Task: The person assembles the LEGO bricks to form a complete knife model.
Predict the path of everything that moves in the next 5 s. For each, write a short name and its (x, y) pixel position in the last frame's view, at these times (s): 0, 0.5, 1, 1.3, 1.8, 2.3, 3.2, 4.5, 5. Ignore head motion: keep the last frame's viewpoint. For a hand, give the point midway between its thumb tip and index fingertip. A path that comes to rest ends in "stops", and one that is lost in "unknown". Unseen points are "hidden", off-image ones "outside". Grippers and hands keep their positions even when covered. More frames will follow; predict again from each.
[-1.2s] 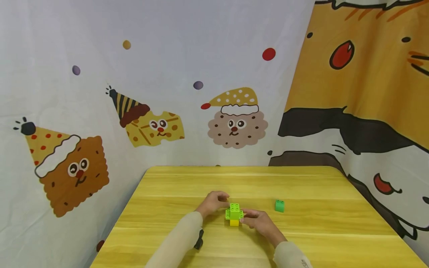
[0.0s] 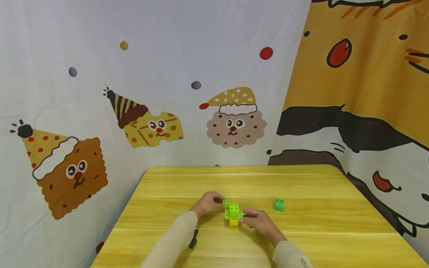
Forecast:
lime green square brick: (227, 203) (225, 202) (220, 196) (219, 194) (219, 190) (225, 192) (232, 199) (234, 203) (234, 203)
left hand: (227, 205) (225, 203) (220, 198) (219, 195) (220, 191) (225, 192) (232, 200) (235, 205) (236, 206)

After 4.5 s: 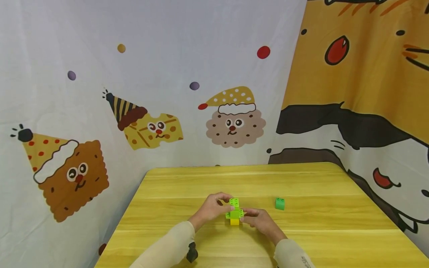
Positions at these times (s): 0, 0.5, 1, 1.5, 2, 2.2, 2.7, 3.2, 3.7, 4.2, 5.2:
left hand: (235, 205) (236, 205) (237, 205) (237, 204) (236, 205) (233, 205) (227, 209) (230, 215) stops
right hand: (242, 215) (242, 216) (242, 216) (242, 215) (242, 215) (242, 215) (243, 215) (242, 215) (246, 212) (270, 195) (287, 202)

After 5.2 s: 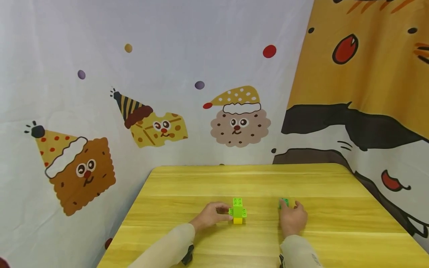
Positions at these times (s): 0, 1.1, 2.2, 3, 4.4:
dark green sloped brick: (284, 203) (285, 197) (246, 182) (237, 193) (236, 197)
right hand: (291, 203) (287, 198) (248, 182) (238, 194) (236, 200)

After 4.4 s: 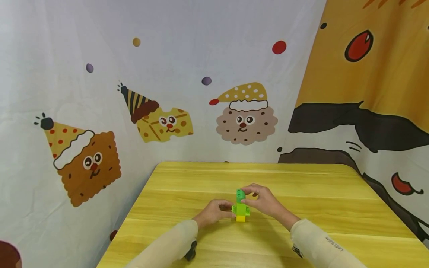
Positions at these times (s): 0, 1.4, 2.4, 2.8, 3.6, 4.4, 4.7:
lime green square brick: (241, 204) (241, 204) (241, 205) (241, 205) (241, 204) (241, 198) (241, 195)
left hand: (237, 212) (237, 212) (237, 213) (237, 213) (236, 211) (237, 203) (237, 200)

